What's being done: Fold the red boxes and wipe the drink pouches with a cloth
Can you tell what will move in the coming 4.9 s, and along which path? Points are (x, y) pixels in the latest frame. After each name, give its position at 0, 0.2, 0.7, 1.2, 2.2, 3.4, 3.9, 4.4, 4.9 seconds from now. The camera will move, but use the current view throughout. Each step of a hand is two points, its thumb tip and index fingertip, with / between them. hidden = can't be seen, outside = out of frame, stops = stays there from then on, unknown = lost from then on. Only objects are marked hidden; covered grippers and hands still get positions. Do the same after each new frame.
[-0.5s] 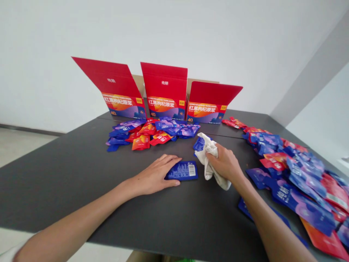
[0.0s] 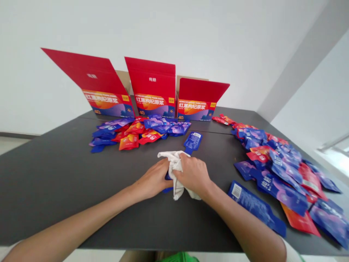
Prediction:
white cloth: (179, 173) (176, 178) (187, 165) (175, 174) (177, 169) (174, 171) (201, 158) stops
blue drink pouch: (170, 179) (167, 182) (171, 173) (164, 172) (164, 168) (162, 171) (119, 129) (116, 124) (116, 106)
left hand: (179, 181)/(181, 168) (179, 182)/(180, 168) (168, 176)/(164, 174) (168, 175)/(164, 175) (169, 174)/(166, 173) (168, 174)/(166, 173) (131, 129)/(130, 128) (109, 118)/(112, 118) (104, 106)/(107, 102)
right hand: (177, 169)/(181, 162) (178, 170)/(181, 162) (184, 161)/(190, 157) (177, 167)/(180, 160) (179, 166)/(182, 158) (176, 168)/(179, 160) (201, 152)/(205, 150) (199, 153)/(203, 152) (199, 155)/(202, 151)

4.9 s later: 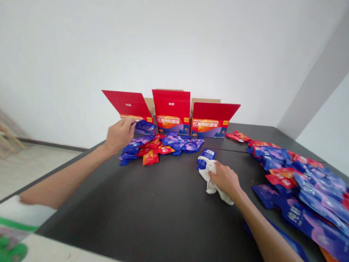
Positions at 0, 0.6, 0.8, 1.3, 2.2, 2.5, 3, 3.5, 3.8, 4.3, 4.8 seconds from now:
white cloth: (213, 177) (203, 186) (204, 189) (205, 190) (198, 182) (193, 185) (208, 172) (197, 181) (196, 181) (202, 178) (203, 178)
blue drink pouch: (143, 127) (152, 144) stops
blue drink pouch: (207, 157) (207, 157) (206, 158) (207, 155) (188, 184) (196, 176) (195, 178) (188, 179) (188, 181) (192, 181) (194, 182)
left hand: (135, 127)/(137, 124) (188, 155)/(191, 144) (206, 172)/(213, 157) (205, 162)/(205, 159) (187, 181)/(185, 186) (186, 180)/(185, 185) (187, 179)/(186, 183) (187, 180)/(186, 183) stops
right hand: (212, 172)/(215, 169) (203, 183)/(204, 175) (204, 184)/(204, 175) (204, 185)/(205, 178) (198, 178)/(201, 172) (196, 179)/(199, 172) (203, 175)/(207, 170) (198, 178)/(200, 171) (198, 177)/(200, 170) (200, 179)/(202, 172) (202, 177)/(205, 172)

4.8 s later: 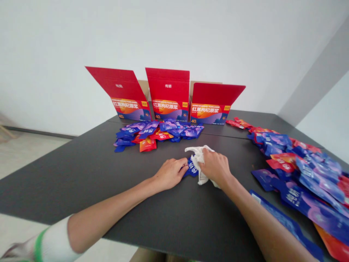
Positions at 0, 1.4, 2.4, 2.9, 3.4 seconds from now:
white cloth: (202, 164) (199, 173) (197, 174) (205, 161) (218, 159)
blue drink pouch: (193, 168) (195, 169) (197, 168) (195, 169) (183, 151)
left hand: (188, 167)/(186, 172) (187, 180)/(192, 180) (188, 181)/(190, 183) (187, 180)/(187, 183) (171, 140)/(172, 142)
right hand: (201, 163)/(204, 158) (200, 167)/(202, 161) (200, 168)/(200, 162) (203, 164)/(203, 158) (219, 153)/(222, 152)

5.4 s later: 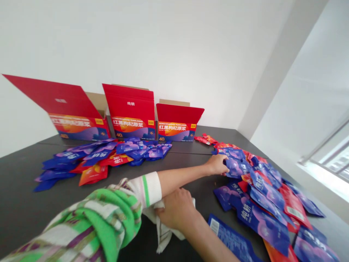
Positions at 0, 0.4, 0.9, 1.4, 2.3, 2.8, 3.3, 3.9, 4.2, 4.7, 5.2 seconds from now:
white cloth: (165, 224) (176, 202) (162, 200) (178, 186) (168, 191) (165, 191) (170, 189) (165, 209) (163, 208) (176, 188) (165, 209)
blue drink pouch: (236, 167) (193, 159) (145, 200) (155, 193) (147, 195) (147, 196) (149, 195) (157, 199) (153, 206) (153, 206) (155, 199)
left hand: (230, 171)/(230, 163) (182, 155)/(181, 157) (151, 196)/(152, 199) (151, 195)/(150, 197) (149, 196)/(150, 198) (150, 196)/(150, 197) (150, 196)/(150, 197) (151, 217)/(151, 222) (148, 214)/(148, 220) (150, 212)/(150, 217) (148, 210)/(149, 215)
right hand: (159, 208)/(164, 195) (177, 193)/(180, 188) (165, 189)/(169, 181) (171, 186)/(176, 181) (168, 186)/(171, 182) (166, 189)/(169, 183) (169, 187)/(173, 182) (167, 191)/(169, 185) (167, 193)/(170, 187) (171, 191)/(174, 185) (167, 196)/(170, 189)

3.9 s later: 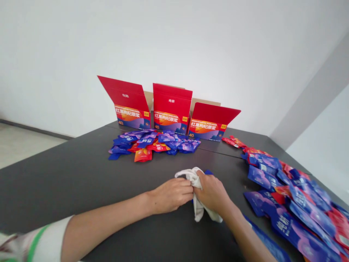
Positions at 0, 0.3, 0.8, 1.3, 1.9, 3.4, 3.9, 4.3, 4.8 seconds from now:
white cloth: (198, 194) (197, 193) (208, 179) (198, 194) (217, 177) (205, 179) (216, 178) (220, 178) (220, 177)
blue drink pouch: (201, 182) (197, 186) (197, 186) (199, 181) (197, 173) (192, 179) (194, 180) (200, 182) (199, 186)
left hand: (190, 196)/(189, 201) (188, 193)/(187, 198) (188, 192)/(187, 196) (188, 190)/(187, 195) (186, 176)/(185, 178) (185, 180)/(182, 185) (184, 182)/(180, 184) (199, 192)/(200, 181) (203, 195)/(202, 176)
right hand: (201, 179)/(202, 175) (201, 181)/(202, 177) (204, 180)/(206, 176) (201, 183)/(203, 179) (216, 169)/(219, 169) (199, 177)/(203, 173) (214, 171)/(218, 173) (220, 169)/(223, 170) (220, 168)/(222, 168)

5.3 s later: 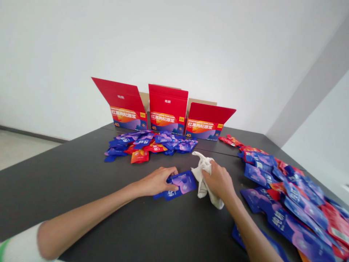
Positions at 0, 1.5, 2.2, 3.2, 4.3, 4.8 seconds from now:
white cloth: (206, 178) (195, 187) (202, 202) (186, 191) (199, 194) (199, 192)
blue drink pouch: (258, 175) (258, 175) (261, 176) (176, 191) (174, 170) (165, 187)
left hand: (178, 188)/(178, 179) (188, 158)/(193, 148) (253, 182)/(267, 171) (184, 202)/(186, 177) (171, 167)/(175, 160) (174, 172)/(172, 167)
right hand: (203, 173)/(206, 170) (194, 182)/(197, 176) (195, 189)/(194, 171) (186, 184)/(189, 178) (195, 186)/(194, 184) (198, 183)/(200, 181)

